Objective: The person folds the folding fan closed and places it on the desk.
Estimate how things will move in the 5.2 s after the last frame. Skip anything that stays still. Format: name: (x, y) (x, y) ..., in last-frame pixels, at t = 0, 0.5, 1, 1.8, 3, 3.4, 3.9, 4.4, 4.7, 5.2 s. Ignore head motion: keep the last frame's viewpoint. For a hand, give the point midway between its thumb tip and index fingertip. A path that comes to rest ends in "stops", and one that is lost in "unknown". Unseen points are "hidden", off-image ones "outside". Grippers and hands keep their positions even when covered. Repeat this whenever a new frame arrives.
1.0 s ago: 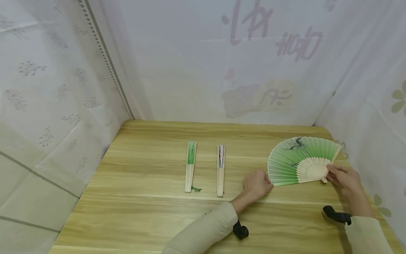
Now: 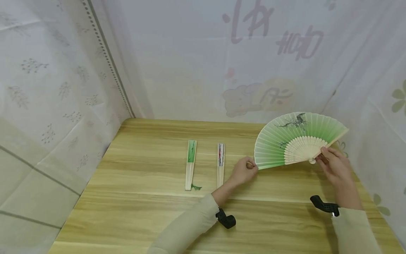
green bamboo folding fan: (299, 138) (281, 133) (250, 132) (228, 130) stops
left hand: (253, 170) (230, 155) (198, 147) (176, 141) (176, 137) (175, 138) (176, 136) (177, 135) (179, 135) (181, 133)
right hand: (319, 148) (298, 146) (274, 149) (256, 147) (254, 145) (255, 145) (254, 144) stops

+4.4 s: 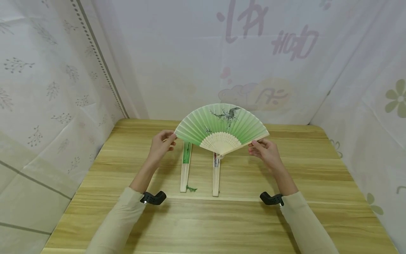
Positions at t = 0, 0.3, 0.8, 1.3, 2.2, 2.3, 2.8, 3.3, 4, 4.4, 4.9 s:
left hand: (170, 135) (172, 134) (174, 132) (175, 131) (177, 130) (177, 129) (178, 129) (178, 128) (180, 127) stops
right hand: (248, 142) (248, 142) (247, 140) (247, 140) (245, 138) (245, 138) (243, 137) (242, 136) (240, 136) stops

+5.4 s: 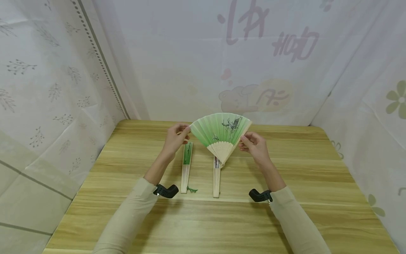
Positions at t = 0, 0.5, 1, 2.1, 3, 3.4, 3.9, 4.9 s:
green bamboo folding fan: (221, 139) (220, 139) (221, 140) (222, 143) (223, 144) (222, 145) stops
left hand: (186, 127) (187, 126) (189, 125) (196, 124) (201, 124) stops
right hand: (237, 137) (234, 136) (233, 135) (229, 136) (227, 137) (226, 137) (226, 138) (222, 140)

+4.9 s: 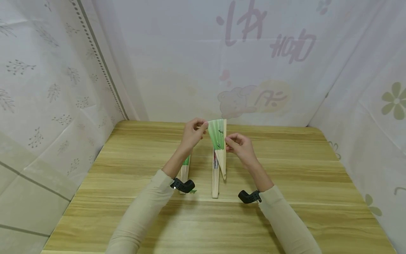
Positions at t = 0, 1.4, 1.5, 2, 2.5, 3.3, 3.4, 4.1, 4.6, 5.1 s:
left hand: (203, 124) (204, 124) (204, 124) (203, 124) (205, 127) (212, 136) (213, 136) (213, 138) (214, 139) (215, 146)
right hand: (221, 140) (217, 146) (218, 146) (216, 148) (216, 150) (217, 147) stops

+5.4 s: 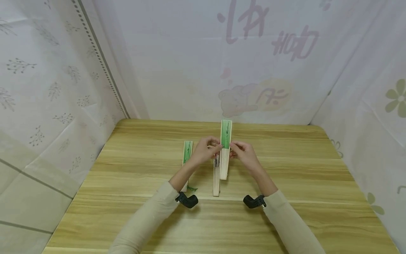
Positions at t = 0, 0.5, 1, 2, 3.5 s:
green bamboo folding fan: (225, 149) (233, 153) (239, 158) (247, 165) (250, 171)
left hand: (217, 146) (224, 149) (230, 156) (239, 163) (242, 171)
right hand: (224, 145) (231, 149) (237, 152) (246, 162) (248, 169)

